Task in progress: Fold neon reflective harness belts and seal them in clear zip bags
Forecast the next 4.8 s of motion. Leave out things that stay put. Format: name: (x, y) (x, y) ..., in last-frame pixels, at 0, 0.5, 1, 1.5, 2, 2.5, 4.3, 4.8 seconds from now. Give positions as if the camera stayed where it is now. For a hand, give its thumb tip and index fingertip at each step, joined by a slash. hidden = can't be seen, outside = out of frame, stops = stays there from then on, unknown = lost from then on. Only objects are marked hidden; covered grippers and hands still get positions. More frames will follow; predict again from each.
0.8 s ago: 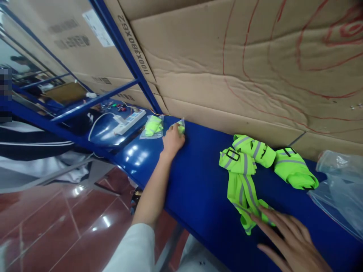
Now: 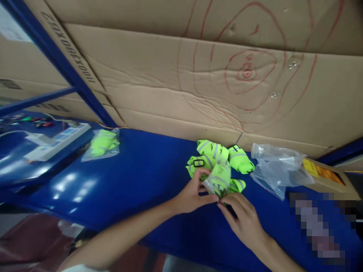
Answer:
neon reflective harness belt: (220, 179) (221, 179) (221, 182) (221, 185) (234, 206) (231, 200) (233, 175) (233, 175)
clear zip bag: (217, 182) (218, 182) (222, 187) (222, 189) (238, 211) (232, 197) (303, 185) (279, 172)
left hand: (220, 202)/(212, 178) (219, 202)/(213, 211) (219, 212)/(217, 216) (214, 209)/(217, 211) (212, 197)/(213, 174) (209, 197)/(213, 177) (199, 180)/(208, 171) (137, 148)/(123, 148)
right hand: (222, 206)/(220, 205) (219, 210)/(220, 205) (233, 198)/(235, 204) (242, 204)/(233, 197) (266, 211)/(259, 210) (253, 206)/(240, 187) (295, 187)/(289, 176) (279, 195)/(264, 176)

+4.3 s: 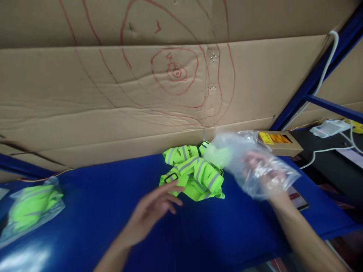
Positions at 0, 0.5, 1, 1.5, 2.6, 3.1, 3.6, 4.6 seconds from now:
neon reflective harness belt: (34, 206) (37, 204) (35, 201) (102, 183) (207, 184) (203, 219) (220, 216) (228, 247)
clear zip bag: (255, 165) (245, 153) (239, 149) stops
clear zip bag: (32, 211) (34, 208) (34, 200) (103, 180) (205, 185) (198, 221) (214, 218) (220, 233)
left hand: (166, 202)/(176, 185) (86, 193)/(64, 201) (65, 200)/(35, 207) (90, 182)/(82, 180) (182, 197)/(180, 200) (188, 231)/(178, 227) unknown
right hand: (253, 167)/(247, 158) (251, 172)/(236, 160) (257, 167)/(243, 154) (242, 175)/(229, 167) (227, 170)/(224, 165) (216, 204)/(233, 216) (205, 265)/(212, 250) (216, 232)/(223, 235)

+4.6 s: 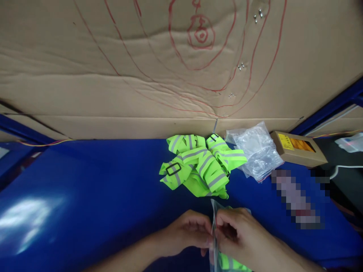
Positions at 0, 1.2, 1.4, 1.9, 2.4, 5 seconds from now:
neon reflective harness belt: (231, 261) (237, 241) (226, 221) (208, 182) (206, 190) (219, 166)
clear zip bag: (222, 242) (245, 230) (236, 222) (209, 181) (205, 189) hidden
right hand: (217, 237)/(224, 242) (253, 192)/(254, 201) (249, 192)/(251, 193) (238, 193)/(240, 175) (234, 197)/(231, 188) (259, 142)/(263, 129)

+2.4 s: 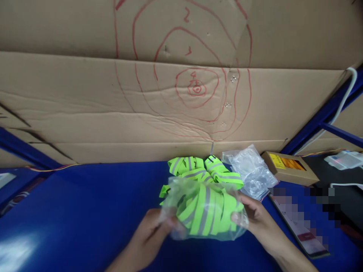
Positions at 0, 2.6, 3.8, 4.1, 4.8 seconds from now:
neon reflective harness belt: (166, 193) (166, 193) (215, 182) (224, 186) (226, 184)
neon reflective harness belt: (205, 211) (217, 187) (246, 185) (265, 185) (256, 179)
stack of clear zip bags: (250, 173) (250, 177) (118, 182) (115, 184) (115, 184)
left hand: (175, 219)/(178, 232) (205, 237)/(216, 232) (99, 168)/(93, 164) (104, 176)/(84, 166) (225, 193)/(213, 170)
right hand: (231, 216)/(229, 208) (253, 162)/(255, 150) (195, 197)/(187, 187) (220, 211)/(209, 194) (236, 188)/(244, 161)

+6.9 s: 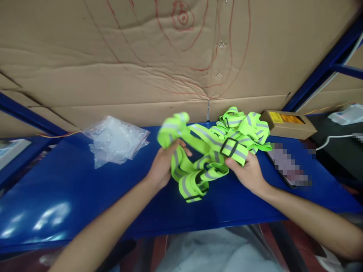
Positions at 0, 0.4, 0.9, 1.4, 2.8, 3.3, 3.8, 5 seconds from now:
neon reflective harness belt: (199, 155) (204, 157) (207, 149) (200, 158) (202, 167) (208, 166) (206, 165) (209, 181)
left hand: (182, 140)/(185, 146) (144, 118)/(145, 130) (173, 141)/(170, 134) (203, 175)/(205, 169) (214, 191)/(213, 161) (166, 182)/(184, 164) (159, 154)/(176, 126) (209, 177)/(210, 161)
right hand: (222, 159)/(224, 153) (254, 135)/(256, 126) (256, 134)/(251, 123) (223, 167)/(216, 148) (233, 177)/(217, 171) (247, 156)/(266, 128) (264, 134)/(258, 134) (234, 163)/(227, 166)

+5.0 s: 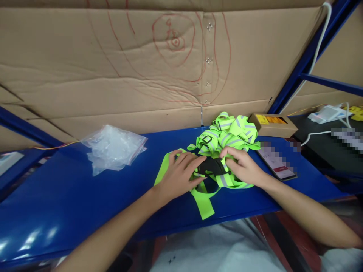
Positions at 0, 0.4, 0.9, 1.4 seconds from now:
right hand: (226, 160)/(220, 163) (210, 173)/(211, 168) (210, 170)/(211, 170) (212, 164)/(215, 170)

